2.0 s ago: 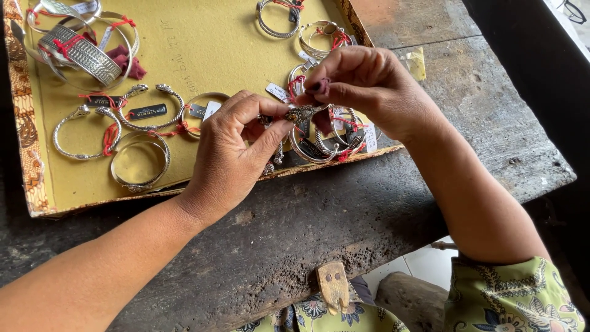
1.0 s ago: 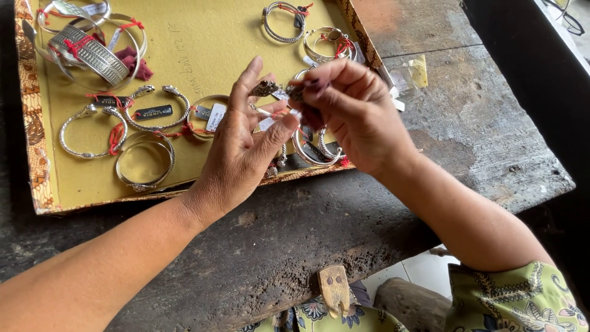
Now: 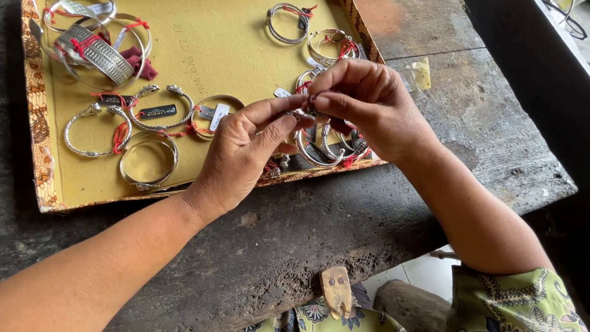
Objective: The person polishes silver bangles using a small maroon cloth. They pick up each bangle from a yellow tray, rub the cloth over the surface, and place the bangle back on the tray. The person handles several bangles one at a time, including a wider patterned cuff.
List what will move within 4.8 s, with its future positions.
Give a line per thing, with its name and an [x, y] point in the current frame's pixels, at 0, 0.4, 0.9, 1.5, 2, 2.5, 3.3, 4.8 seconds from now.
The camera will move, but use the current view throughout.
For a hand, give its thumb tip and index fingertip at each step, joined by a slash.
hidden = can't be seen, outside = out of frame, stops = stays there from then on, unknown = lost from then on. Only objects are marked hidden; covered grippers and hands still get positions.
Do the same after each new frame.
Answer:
small maroon polishing cloth: [318, 105] [304, 102] [292, 113] [305, 117] [317, 92] [313, 90] [307, 87] [336, 119]
left hand: [294, 119]/[309, 97] [301, 128]/[314, 131] [294, 124]/[301, 124] [293, 121]/[302, 119] [296, 128]/[300, 124] [291, 117]/[296, 121] [296, 124]/[294, 125] [305, 134]/[308, 133]
right hand: [316, 99]/[314, 96] [310, 108]/[307, 103] [298, 113]/[299, 109] [307, 105]/[305, 105] [319, 83]/[319, 82] [300, 111]/[301, 114] [318, 84]/[316, 84] [310, 139]/[309, 131]

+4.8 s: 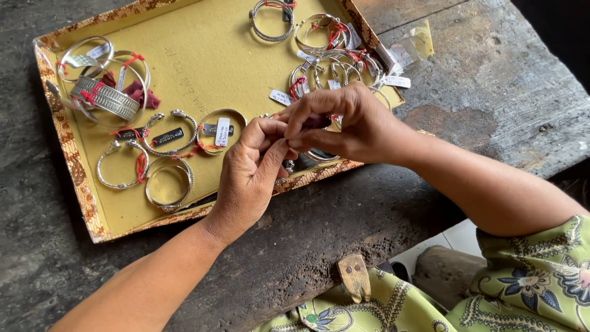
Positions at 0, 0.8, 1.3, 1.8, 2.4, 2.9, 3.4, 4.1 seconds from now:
silver bangle with ornate ends: hidden [296, 131] [302, 138] [304, 127] [301, 130] [314, 130] [292, 113] [284, 138]
small maroon polishing cloth: [315, 121] [319, 102] [296, 124] [303, 97] hidden hidden [342, 79] hidden
left hand: [289, 140]/[293, 137] [287, 138]/[294, 130] [295, 146]/[302, 142] [286, 144]/[291, 139] [285, 143]/[304, 137] [304, 156]/[312, 147] [284, 135]/[298, 130] [296, 143]/[301, 127]
right hand: [291, 147]/[289, 138] [305, 124]/[307, 111] [300, 126]/[301, 122] [312, 97]/[316, 91] [309, 97]/[296, 117] [316, 87]/[289, 107] [353, 34]/[309, 56] [291, 138]/[282, 139]

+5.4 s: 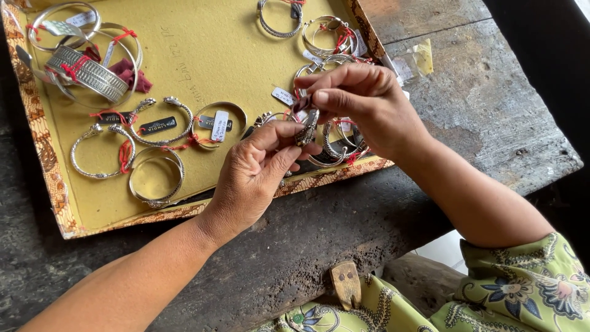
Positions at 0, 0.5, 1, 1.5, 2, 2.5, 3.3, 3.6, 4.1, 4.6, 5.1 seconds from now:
silver bangle with ornate ends: [309, 127] [292, 132] [300, 130] [299, 128] [299, 124] [284, 106] [294, 131] [298, 129] [296, 136] [294, 143] [301, 122]
small maroon polishing cloth: [303, 101] [287, 135] [290, 125] [292, 115] [297, 101] [300, 90] [290, 126] [297, 121] [297, 137] [306, 114] [295, 99]
left hand: [299, 148]/[308, 134] [298, 144]/[306, 125] [294, 139]/[303, 124] [298, 144]/[304, 137] [294, 140]/[296, 129] [282, 129]/[290, 121] [295, 140]/[303, 135] [293, 142]/[304, 134] [297, 138]/[305, 148] [293, 135]/[313, 119] [299, 141]/[311, 137]
right hand: [316, 100]/[313, 98] [303, 133]/[301, 129] [301, 114]/[297, 118] [308, 112]/[303, 117] [308, 98]/[306, 100] [315, 89]/[313, 94] [302, 111]/[299, 120] [308, 107]/[304, 113] [310, 135]/[304, 135] [299, 150]/[280, 122] [301, 106]/[296, 95]

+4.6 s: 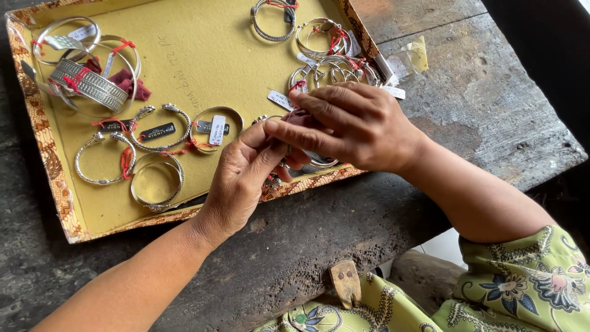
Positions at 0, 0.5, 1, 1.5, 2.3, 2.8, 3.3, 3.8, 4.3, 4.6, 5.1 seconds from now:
silver bangle with ornate ends: [288, 148] [295, 126] [302, 126] [305, 122] [304, 126] [294, 133] [302, 117] [297, 121] [298, 118] [299, 117] [292, 125]
small maroon polishing cloth: [298, 119] [288, 103] [291, 102] [290, 97] [288, 101] [281, 117] [291, 92] [287, 93] [291, 91] [293, 90] [287, 91]
left hand: [286, 140]/[306, 123] [293, 145]/[306, 140] [297, 152]/[306, 145] [300, 149]/[310, 144] [304, 155]/[312, 152] [288, 142]/[298, 137] [299, 143]/[311, 140] [296, 148]/[299, 155] [290, 142]/[298, 146] [293, 144]/[298, 154] [269, 124]/[288, 120]
right hand: [292, 155]/[272, 128] [294, 110]/[289, 99] [305, 105]/[291, 98] [307, 106]/[289, 94] [291, 111]/[283, 99] [289, 119]/[281, 101] [303, 95]/[294, 81] [296, 97]/[286, 88] [301, 132]/[279, 112] [306, 88]/[295, 75] [298, 92]/[292, 86]

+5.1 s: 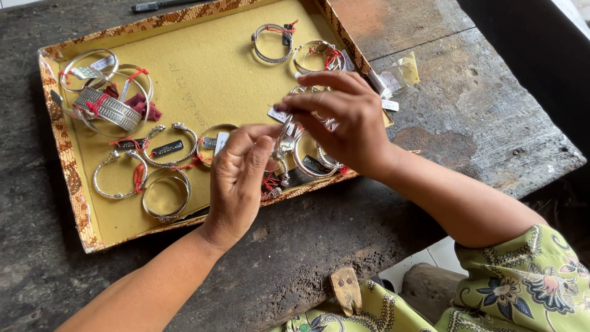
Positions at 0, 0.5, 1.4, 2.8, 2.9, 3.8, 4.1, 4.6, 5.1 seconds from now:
silver bangle with ornate ends: [287, 138] [287, 140] [298, 133] [300, 151] [297, 150] [300, 137] [308, 132] [294, 150] [301, 145]
small maroon polishing cloth: [281, 108] [279, 114] [290, 107] [281, 129] [280, 129] [274, 118] [302, 101] [279, 126] [281, 125]
left hand: [264, 138]/[283, 134] [286, 146]/[274, 131] [281, 151]/[284, 152] [271, 144]/[271, 136] [275, 142]/[276, 134] [277, 146]/[278, 159] [287, 145]/[288, 141] [288, 151]/[288, 154] [285, 151]/[283, 149]
right hand: [291, 109]/[286, 104] [276, 125]/[272, 115] [293, 115]/[286, 107] [277, 139]/[277, 130] [275, 137]/[276, 125] [277, 132]/[274, 126] [315, 97]/[299, 94] [287, 123]/[280, 118] [280, 134]/[271, 124]

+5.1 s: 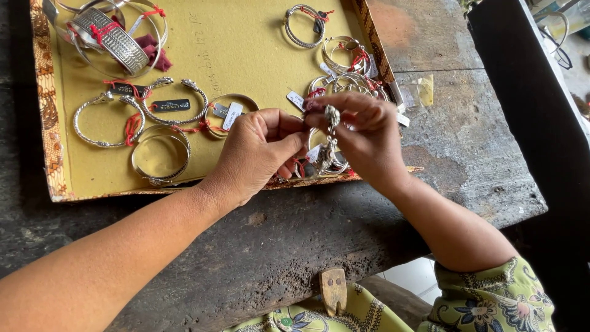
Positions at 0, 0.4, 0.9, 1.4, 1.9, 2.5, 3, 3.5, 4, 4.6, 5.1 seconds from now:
silver bangle with ornate ends: [329, 135] [330, 137] [334, 134] [333, 136] [338, 123] [330, 149] [365, 114] [364, 119] [335, 102] [331, 106] [336, 116]
small maroon polishing cloth: [314, 110] [310, 113] [312, 114] [346, 110] [340, 90] [325, 110] [352, 87] [330, 104] [341, 90] [348, 119] [358, 108]
left hand: [312, 137]/[307, 134] [309, 134]/[306, 136] [304, 136]/[305, 140] [316, 140]/[310, 148] [308, 136]/[305, 143] [307, 129]/[305, 140] [304, 128]/[309, 116] [322, 168]/[340, 151] [315, 130]/[317, 132] [324, 149]/[319, 154] [319, 141]/[319, 149]
right hand: [310, 118]/[305, 107] [297, 122]/[296, 113] [304, 128]/[303, 117] [349, 104]/[350, 99] [337, 100]/[339, 91] [319, 115]/[328, 107] [345, 96]/[349, 85] [326, 109]/[324, 106] [342, 106]/[335, 94] [344, 131]/[325, 114] [353, 110]/[354, 92]

